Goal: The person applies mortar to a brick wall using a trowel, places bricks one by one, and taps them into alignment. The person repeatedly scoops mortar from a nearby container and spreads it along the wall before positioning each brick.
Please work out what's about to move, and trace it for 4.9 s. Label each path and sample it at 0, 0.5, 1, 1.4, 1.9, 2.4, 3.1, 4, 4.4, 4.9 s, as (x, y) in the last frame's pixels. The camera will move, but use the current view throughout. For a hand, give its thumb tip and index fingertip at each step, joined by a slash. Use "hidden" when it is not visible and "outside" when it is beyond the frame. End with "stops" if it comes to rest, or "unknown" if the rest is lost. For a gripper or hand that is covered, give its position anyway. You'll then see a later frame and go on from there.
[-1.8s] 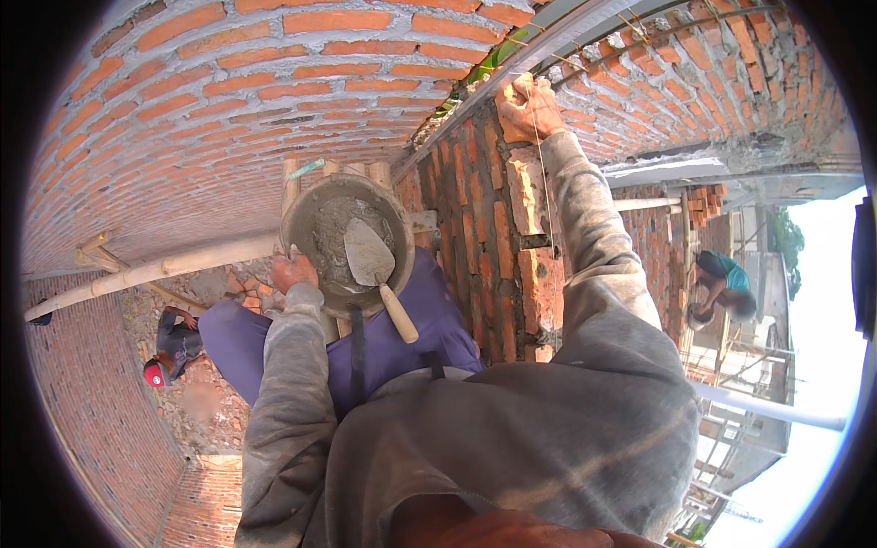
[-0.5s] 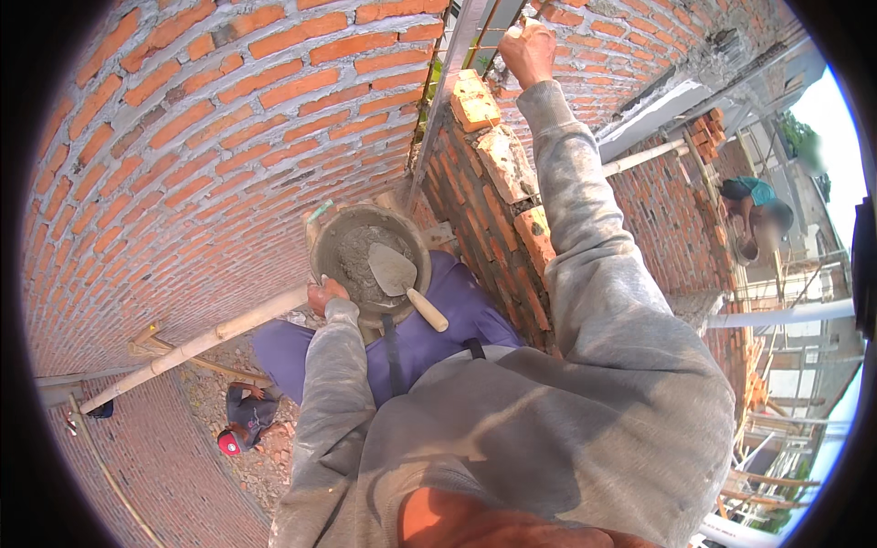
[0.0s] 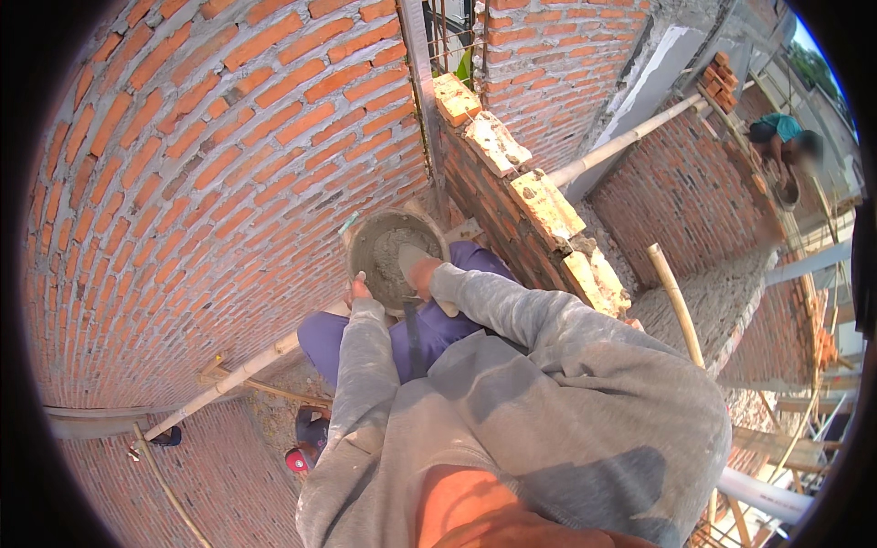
steel trowel with wooden handle: (415, 263) (430, 154) (460, 176) (416, 290) (416, 290) (416, 290) (409, 284) (511, 120) (538, 106) (486, 124)
round mortar bucket: (397, 259) (399, 259) (398, 260) (397, 260) (406, 258) (404, 267) (397, 259) (419, 260) stops
left hand: (360, 275)/(356, 281) (368, 276)/(376, 271) (369, 277)/(373, 274) (363, 277)/(371, 271) (361, 288)/(373, 291) (362, 297)/(371, 302) (358, 286)/(367, 289) (428, 157)/(421, 161) (454, 138)/(432, 139) (452, 129)/(447, 132)
right hand: (425, 297)/(418, 280) (442, 185)/(451, 184) (465, 215)/(474, 221) (420, 204)/(415, 185) (483, 147)/(483, 119) (480, 150)/(480, 127) (423, 313)/(431, 298) (536, 184)/(531, 178) (569, 137)/(573, 144) (514, 153)/(515, 149)

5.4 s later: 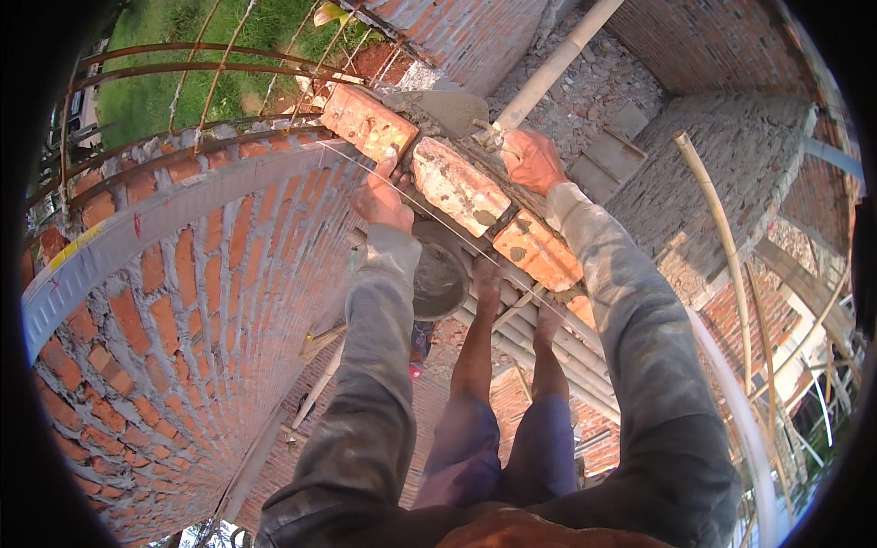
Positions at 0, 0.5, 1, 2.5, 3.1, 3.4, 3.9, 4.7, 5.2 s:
steel trowel with wooden handle: (455, 114) (522, 177) (442, 310) (578, 411) (568, 434) (556, 441) (512, 389) (513, 308) (493, 262)
round mortar bucket: (436, 271) (436, 271) (436, 271) (412, 270) (393, 263) (387, 264) (421, 279) (441, 285) (463, 287)
left hand: (388, 156)/(387, 158) (383, 192)/(380, 188) (435, 337)/(436, 330) (457, 286)/(437, 265) (343, 260)/(328, 257) (347, 248)/(334, 241) (404, 310)/(399, 308) (407, 317)/(396, 314) (439, 323)/(428, 316)
right hand: (506, 152)/(507, 146) (588, 250)/(583, 223) (486, 391)/(495, 368) (566, 457)/(570, 461) (555, 467)/(552, 473) (537, 473)/(535, 478) (516, 449)/(520, 443) (515, 380)/(517, 373) (469, 341)/(475, 343)

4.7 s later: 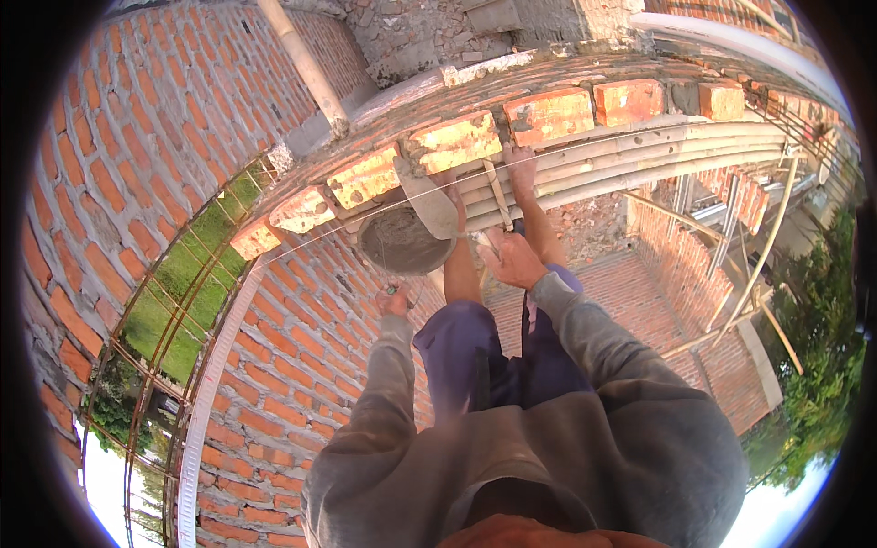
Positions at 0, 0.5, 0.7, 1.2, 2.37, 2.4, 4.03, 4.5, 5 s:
steel trowel with wooden handle: (433, 207) (389, 202) (383, 239) (554, 263) (557, 176) (554, 175) (494, 164) (488, 186) (440, 212)
round mortar bucket: (407, 237) (418, 224) (420, 221) (477, 217) (580, 203) stops
left hand: (407, 278)/(401, 283) (423, 261)/(417, 264) (427, 266)/(416, 263) (498, 280)/(486, 271) (565, 106)/(556, 76) (571, 102)/(560, 64) (579, 102)/(597, 71) (442, 126)/(421, 82) (419, 126)/(411, 96)
right hand: (480, 252)/(486, 242) (419, 262)/(432, 256) (429, 276)/(438, 269) (550, 315)/(544, 314) (509, 220)/(502, 220) (510, 211)/(504, 213) (495, 184)/(476, 191) (474, 212)/(456, 211) (416, 259)/(410, 265)

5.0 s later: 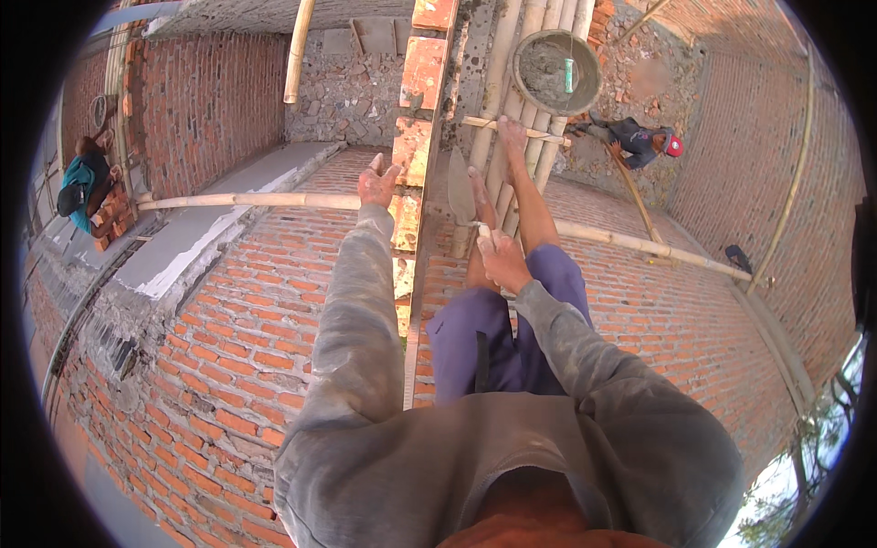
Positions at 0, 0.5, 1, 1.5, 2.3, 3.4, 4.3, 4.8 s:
steel trowel with wooden handle: (462, 195) (473, 149) (485, 70) (471, 62) (506, 55) (482, 1) hidden hidden
left hand: (397, 167)/(380, 157) (390, 256)/(378, 250) (417, 69)/(403, 45) (414, 70)/(404, 45) (412, 52)/(393, 35) (427, 5)/outside (400, 341)/(398, 335) (450, 339)/(444, 332)
right hand: (477, 237)/(484, 245) (481, 223)/(478, 227) (478, 121)/(474, 117) (463, 106)/(461, 110) (497, 108)/(493, 111) (482, 52)/(476, 46) (645, 341)/(641, 336) (668, 290)/(666, 283)

